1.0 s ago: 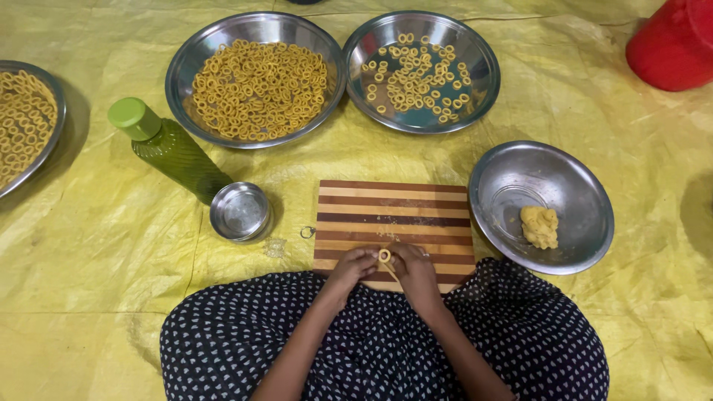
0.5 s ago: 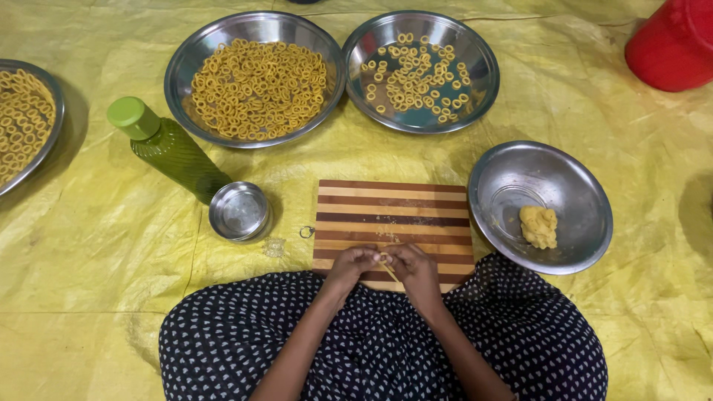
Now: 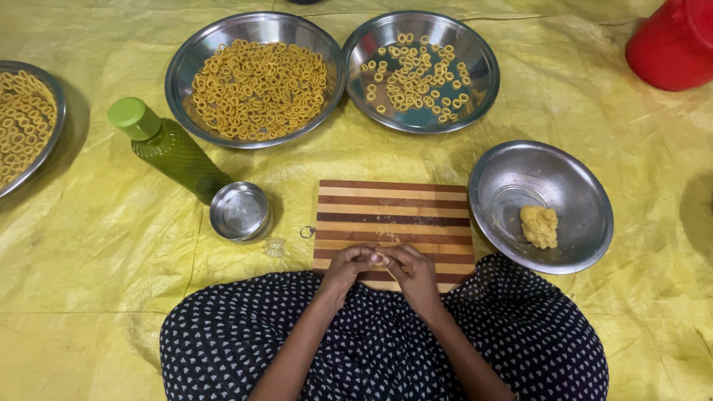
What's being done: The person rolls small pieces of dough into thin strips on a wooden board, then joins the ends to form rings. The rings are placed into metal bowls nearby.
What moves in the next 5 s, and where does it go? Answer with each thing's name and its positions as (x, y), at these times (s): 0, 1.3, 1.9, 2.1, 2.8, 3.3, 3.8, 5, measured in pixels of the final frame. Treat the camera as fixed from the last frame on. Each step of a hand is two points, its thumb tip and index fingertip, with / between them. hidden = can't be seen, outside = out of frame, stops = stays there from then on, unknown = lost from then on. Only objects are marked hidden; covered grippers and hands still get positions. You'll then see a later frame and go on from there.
right hand: (384, 260)/(381, 252) (389, 256)/(387, 237) (390, 253)/(390, 234) (390, 253)/(389, 235) (386, 256)/(385, 236) (384, 256)/(385, 236) (384, 256)/(385, 236) (385, 258)/(382, 249)

